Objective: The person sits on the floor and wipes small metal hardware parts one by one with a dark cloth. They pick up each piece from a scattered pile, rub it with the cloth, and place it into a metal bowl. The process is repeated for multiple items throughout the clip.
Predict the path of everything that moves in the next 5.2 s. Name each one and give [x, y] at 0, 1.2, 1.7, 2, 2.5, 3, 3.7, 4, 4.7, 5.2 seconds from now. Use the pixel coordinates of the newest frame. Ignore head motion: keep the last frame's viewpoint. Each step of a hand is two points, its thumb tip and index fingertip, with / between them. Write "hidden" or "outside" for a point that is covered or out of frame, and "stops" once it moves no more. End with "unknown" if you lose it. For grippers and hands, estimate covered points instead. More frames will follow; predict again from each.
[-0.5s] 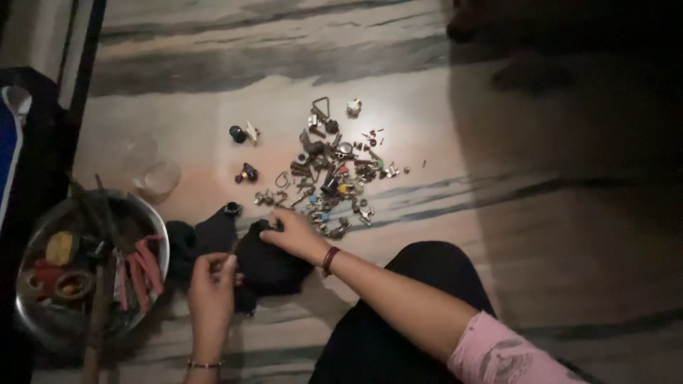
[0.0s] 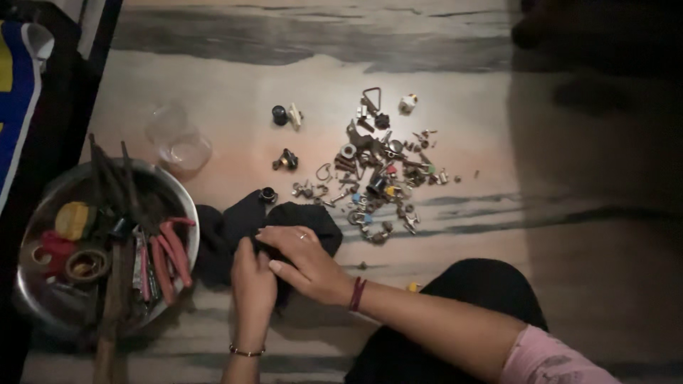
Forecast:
dark cloth: [280, 229] [267, 234] [268, 242] [277, 258] [265, 257] [274, 265] [275, 268] [278, 267] [281, 269] [263, 265]
left hand: [264, 249]/[256, 243] [261, 242]/[252, 233] [255, 238]/[248, 233] [260, 238]/[254, 227] [259, 238]/[266, 245] [263, 241]/[265, 240] [265, 242]/[268, 245] [273, 247]/[269, 240] [268, 248]/[261, 237] [175, 241]/[163, 241]
right hand: [272, 265]/[263, 233] [278, 261]/[266, 239] [280, 263]/[271, 243] [278, 246]/[282, 227] [284, 264]/[272, 242] [288, 250]/[282, 238] [286, 249]/[279, 238] [291, 241]/[283, 234] [290, 242]/[284, 235] [283, 250]/[277, 240]

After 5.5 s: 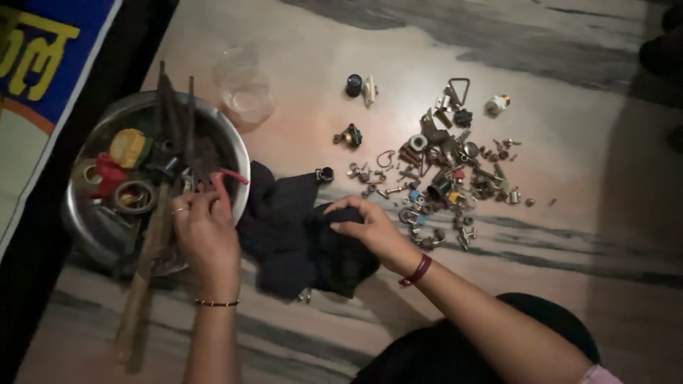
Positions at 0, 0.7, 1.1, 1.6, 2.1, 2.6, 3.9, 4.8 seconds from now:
dark cloth: [309, 237] [316, 238] [301, 223] [296, 226] [341, 236] [323, 217] [324, 245] [329, 245]
rusty metal rod: hidden hidden hidden hidden [335, 197] hidden [321, 207] [317, 200]
left hand: [220, 196]/[217, 193] [259, 202]/[234, 175] [390, 160]/[389, 150] [390, 145]/[389, 139] [324, 192]/[320, 186] [319, 215]/[315, 212] [317, 206]/[316, 211] [304, 199]/[305, 191]
right hand: [334, 229]/[330, 216] [338, 224]/[336, 208] [351, 203]/[351, 189] [355, 198]/[354, 192] [373, 187]/[378, 179] [335, 242]/[331, 204] [336, 237]/[338, 210] [352, 194]/[343, 199]

